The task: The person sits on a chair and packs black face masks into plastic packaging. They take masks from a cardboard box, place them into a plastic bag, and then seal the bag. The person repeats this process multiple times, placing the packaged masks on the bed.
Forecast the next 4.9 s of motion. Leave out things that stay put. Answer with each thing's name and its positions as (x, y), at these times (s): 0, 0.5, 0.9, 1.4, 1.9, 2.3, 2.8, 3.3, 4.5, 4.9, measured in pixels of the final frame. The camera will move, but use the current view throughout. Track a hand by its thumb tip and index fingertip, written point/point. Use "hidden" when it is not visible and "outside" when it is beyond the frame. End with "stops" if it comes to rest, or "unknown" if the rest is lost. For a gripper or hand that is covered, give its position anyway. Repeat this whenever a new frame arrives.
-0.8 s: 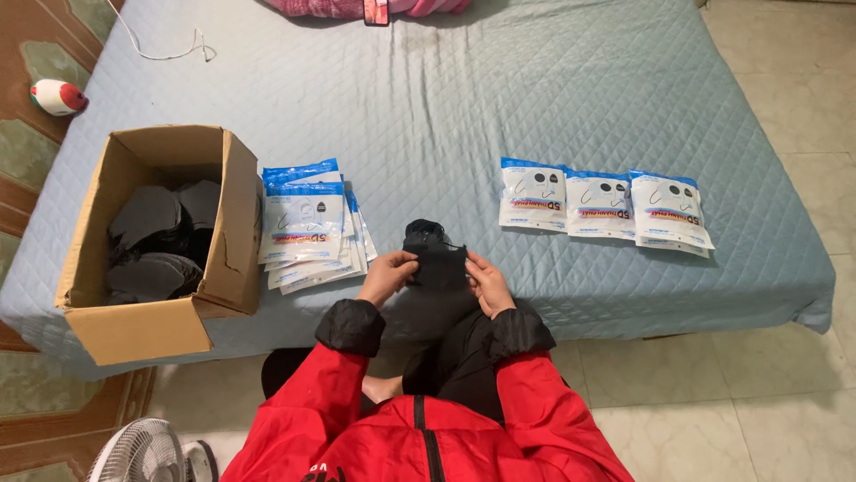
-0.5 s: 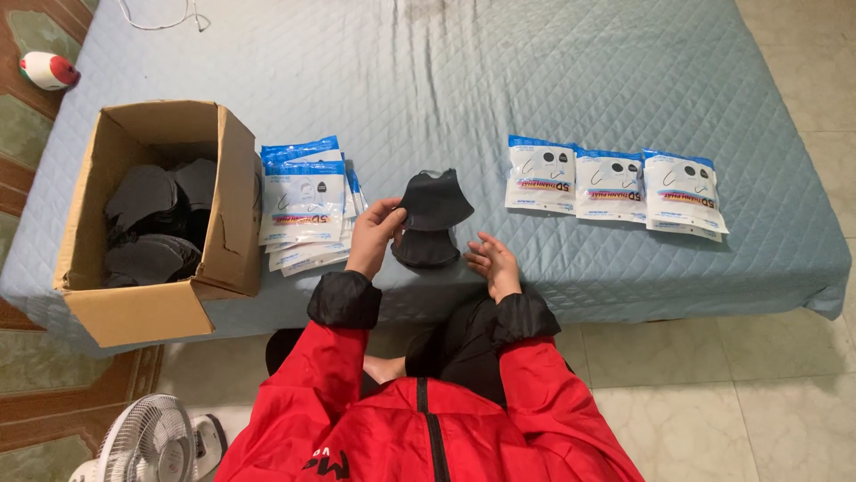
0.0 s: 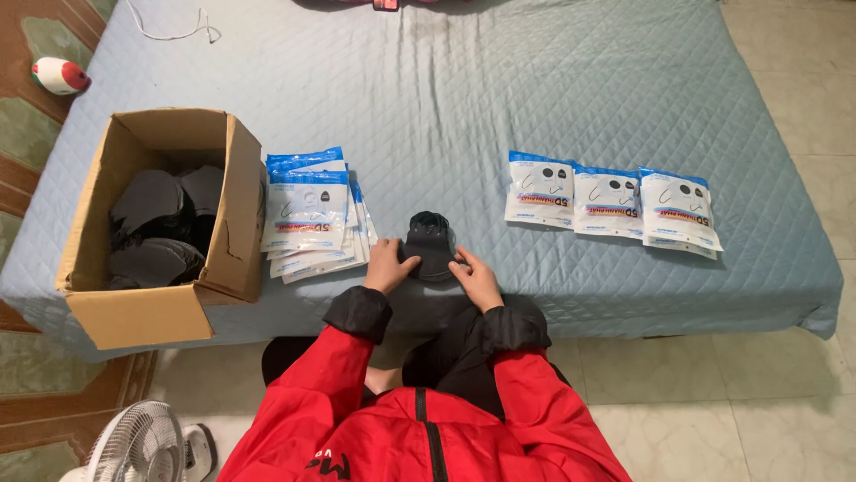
stack of black face masks: (428, 246) (415, 259) (392, 278) (325, 324) (294, 364) (256, 384) (265, 370) (357, 341) (357, 340) hidden
white and blue plastic mask bag: (306, 212) (306, 212) (306, 212) (306, 212) (306, 212) (308, 207) (381, 214) (413, 284) (394, 295) (389, 298)
left hand: (420, 259)/(400, 241) (429, 273)/(417, 256) (418, 270)/(414, 270) (417, 324)/(408, 284) (374, 356)/(375, 333) (343, 374)/(342, 355) (350, 362)/(347, 345) (389, 341)/(380, 314) (375, 337)/(379, 320) (398, 322)/(397, 318)
right hand: (449, 263)/(458, 247) (436, 269)/(450, 255) (439, 275)/(440, 265) (416, 305)/(423, 305) (340, 318)/(348, 314) (325, 248)/(324, 238) (389, 240)/(391, 240) (408, 316)/(413, 318) (379, 339)/(384, 338) (380, 335)/(387, 335)

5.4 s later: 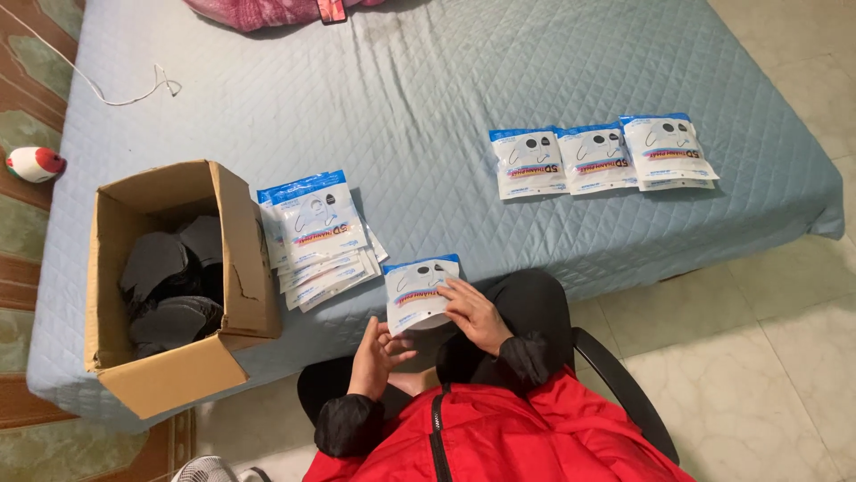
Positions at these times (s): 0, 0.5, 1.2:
white and blue plastic mask bag: (421, 293) (439, 288) (571, 148)
left hand: (374, 318)/(397, 326) (428, 318)/(437, 309) (396, 325)/(404, 320)
right hand: (446, 313)/(447, 312) (447, 310)/(441, 298) (572, 165)/(570, 162)

